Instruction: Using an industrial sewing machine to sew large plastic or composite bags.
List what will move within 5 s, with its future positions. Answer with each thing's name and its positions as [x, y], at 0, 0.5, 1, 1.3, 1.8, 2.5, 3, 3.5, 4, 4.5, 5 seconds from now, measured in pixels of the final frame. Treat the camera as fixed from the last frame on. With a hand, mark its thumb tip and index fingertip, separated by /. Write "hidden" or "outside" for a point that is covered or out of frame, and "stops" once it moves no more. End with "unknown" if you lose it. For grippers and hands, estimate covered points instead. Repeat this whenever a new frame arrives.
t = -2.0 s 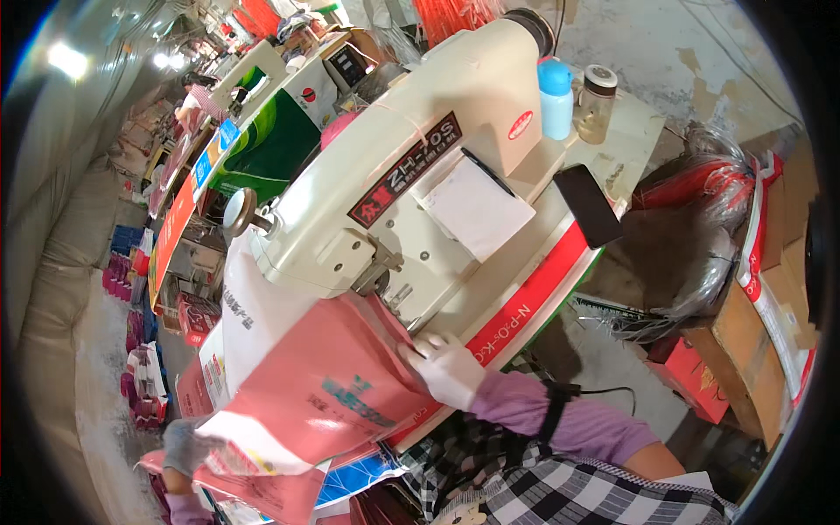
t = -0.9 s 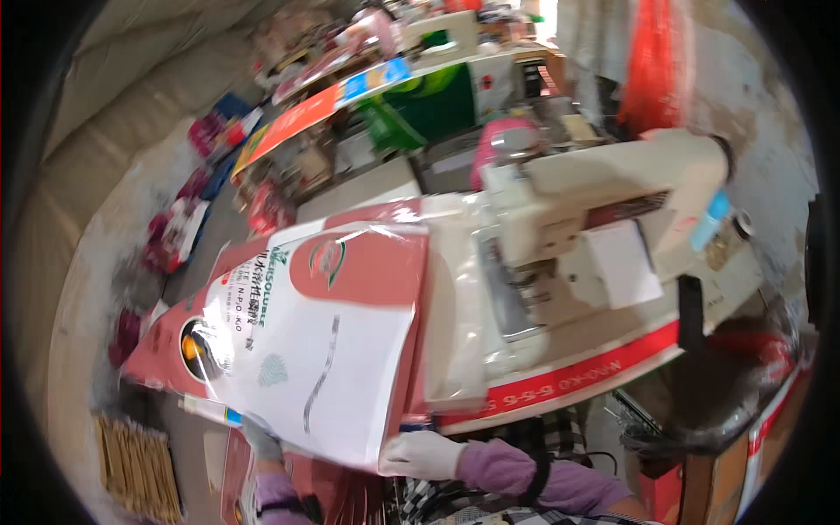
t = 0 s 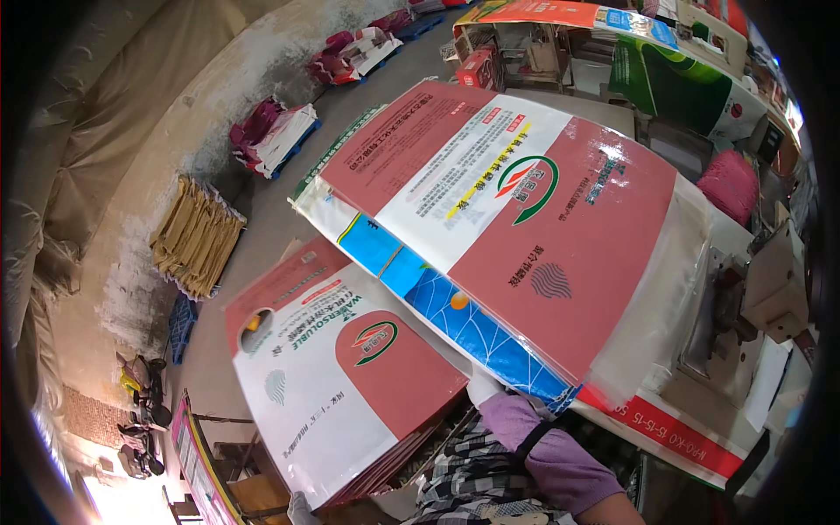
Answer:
pink and white printed bag: [335, 367] [492, 402] stops
pink and white printed bag: [505, 210] [505, 210] [515, 197] [519, 197] [516, 198] [491, 257] [487, 258] [460, 236] [566, 324] [616, 215] [558, 254]
left hand: [299, 494]/[298, 487] [605, 371]/[603, 347] [613, 328]/[609, 330] [600, 274]/[598, 283] [564, 335]/[559, 320] [392, 410]/[404, 393] [388, 395]/[386, 374] [517, 98]/[531, 88] [677, 299]/[680, 296] [582, 281]/[600, 248] [595, 464]/[594, 450]
right hand: [469, 366]/[471, 348] [475, 431]/[478, 423] [644, 336]/[641, 334] [631, 354]/[636, 355] [586, 338]/[588, 338] [646, 318]/[665, 308] [669, 330]/[675, 316] [581, 425]/[598, 396] [599, 506]/[609, 495] [676, 361]/[690, 343] [652, 399]/[654, 375]

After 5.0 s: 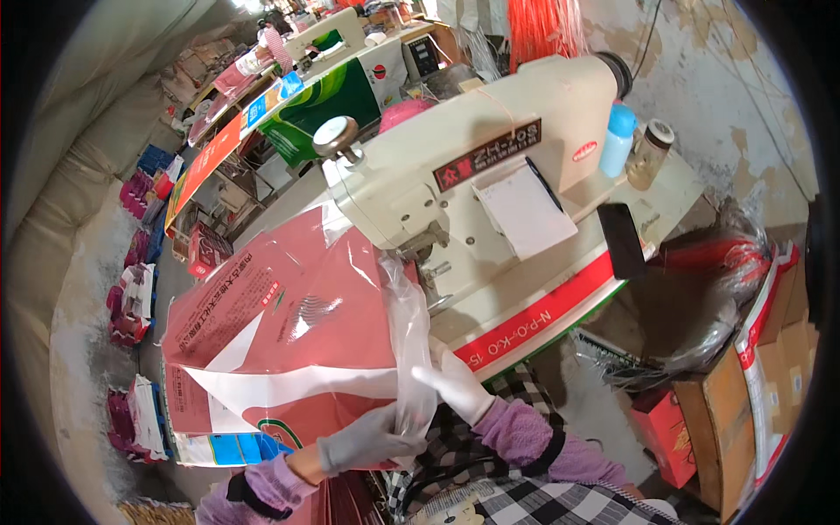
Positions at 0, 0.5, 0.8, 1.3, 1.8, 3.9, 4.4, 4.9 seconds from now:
pink and white printed bag: [302, 348] [357, 321] [356, 277] [361, 324] [363, 289] [201, 508] [242, 494] [242, 494]
pink and white printed bag: [197, 409] [197, 409] [197, 409] [197, 409] [197, 409] [197, 409] [197, 409] [256, 327]
left hand: [424, 440]/[426, 429] [455, 474]/[448, 460] [384, 401]/[371, 390] [409, 453]/[409, 453] [365, 387]/[373, 371] outside outside [382, 351]/[374, 353]
right hand: [421, 361]/[415, 344] [440, 394]/[448, 357] [437, 379]/[436, 368] [419, 321]/[422, 291] [418, 320]/[415, 287] [286, 486]/[273, 482] [352, 465]/[353, 454] [405, 406]/[400, 400]

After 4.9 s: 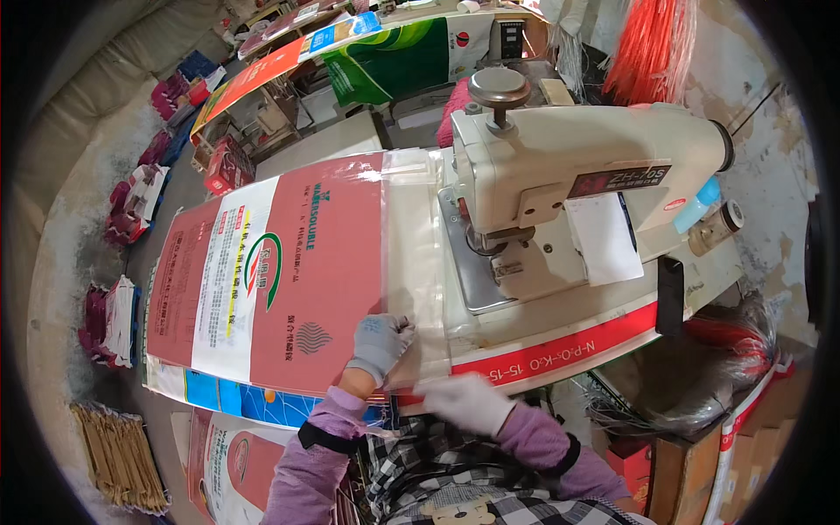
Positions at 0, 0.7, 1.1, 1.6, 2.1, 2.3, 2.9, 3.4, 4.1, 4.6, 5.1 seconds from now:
pink and white printed bag: [276, 269] [263, 281] [269, 285] [270, 329] [258, 336] [263, 341] [379, 334] [411, 321] [327, 296] [375, 316] [403, 268]
left hand: [411, 330]/[399, 329] [334, 315]/[341, 320] [363, 360]/[346, 347] [296, 484]/[291, 472] [266, 480]/[249, 463] [275, 493]/[267, 478] [423, 225]/[432, 221] [457, 255]/[453, 237] [422, 426]/[428, 425] [437, 468]/[430, 460] [416, 340]/[437, 315]
right hand: [428, 400]/[421, 391] [413, 327]/[426, 305] [360, 366]/[365, 359] [361, 391]/[357, 387] [427, 278]/[423, 244] [411, 284]/[394, 260] [533, 453]/[533, 428] [514, 423]/[507, 400] [419, 379]/[406, 367] [475, 436]/[475, 403] [477, 410]/[488, 368]

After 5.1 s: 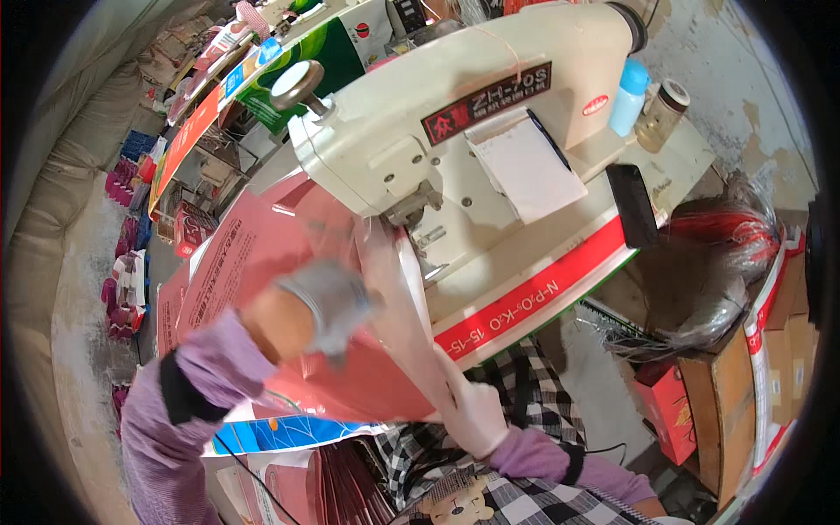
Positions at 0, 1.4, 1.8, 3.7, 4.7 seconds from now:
pink and white printed bag: [302, 282] [294, 328] [299, 300] [210, 491] [210, 491]
pink and white printed bag: [255, 237] [255, 237] [255, 237] [255, 237] [232, 324]
left hand: [351, 339]/[363, 311] [226, 284]/[225, 259] [107, 414]/[97, 413] [333, 460]/[309, 451] [298, 328]/[303, 337]
right hand: [446, 390]/[442, 346] [433, 335]/[422, 302] [428, 355]/[428, 344] [388, 474]/[388, 467] [346, 323]/[362, 313]

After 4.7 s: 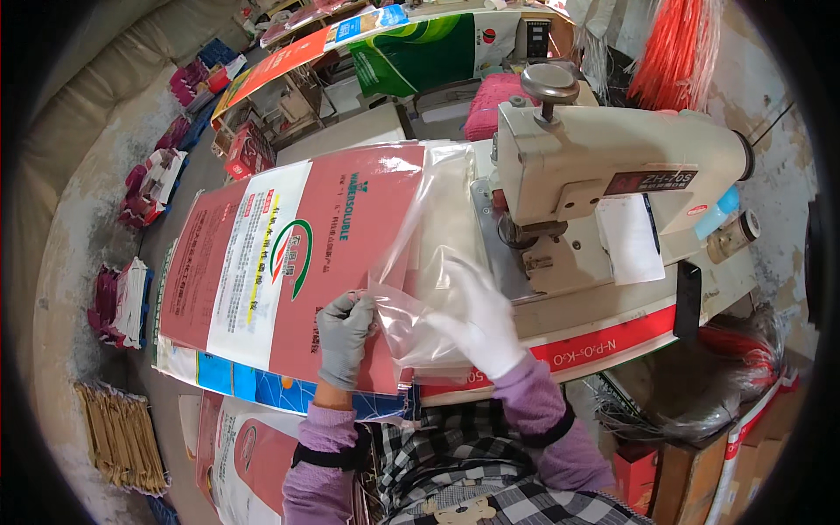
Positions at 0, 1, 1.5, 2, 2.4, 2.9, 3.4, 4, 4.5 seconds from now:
pink and white printed bag: [295, 262] [294, 318] [291, 347] [390, 315] [415, 342] [399, 220] [369, 294] [377, 274] [436, 238]
left hand: [371, 294]/[374, 306] [289, 491]/[287, 475] [246, 480]/[244, 474] [410, 206]/[420, 200] [474, 253]/[484, 248] [447, 361]/[447, 347] [480, 432]/[481, 420] [474, 443]/[478, 427] [349, 335]/[327, 316]
right hand: [436, 310]/[452, 306] [478, 278]/[503, 253] [435, 295]/[421, 265] [540, 408]/[541, 385] [543, 459]/[547, 442] [508, 320]/[508, 297] [491, 355]/[482, 326] [502, 418]/[519, 368] [496, 305]/[506, 272]

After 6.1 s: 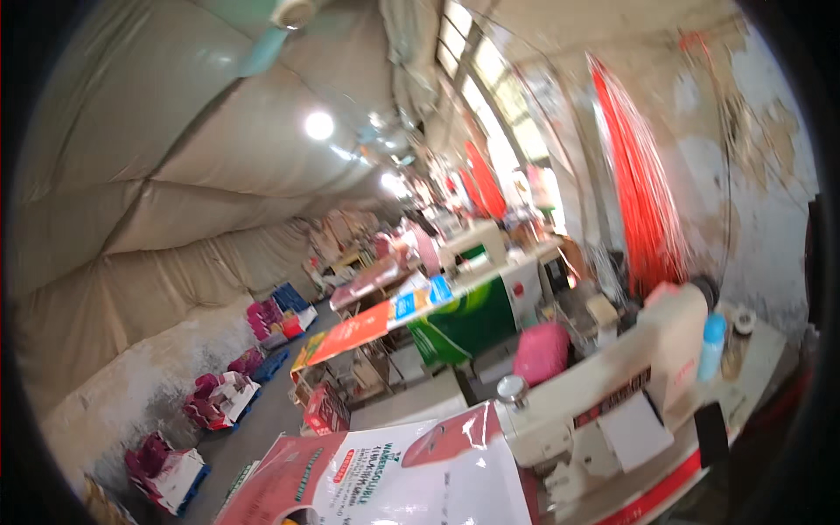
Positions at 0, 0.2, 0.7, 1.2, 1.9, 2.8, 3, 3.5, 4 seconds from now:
pink and white printed bag: [381, 479] [389, 463] [355, 520] hidden outside outside outside outside outside
right hand: outside outside outside/[454, 501] outside outside unknown

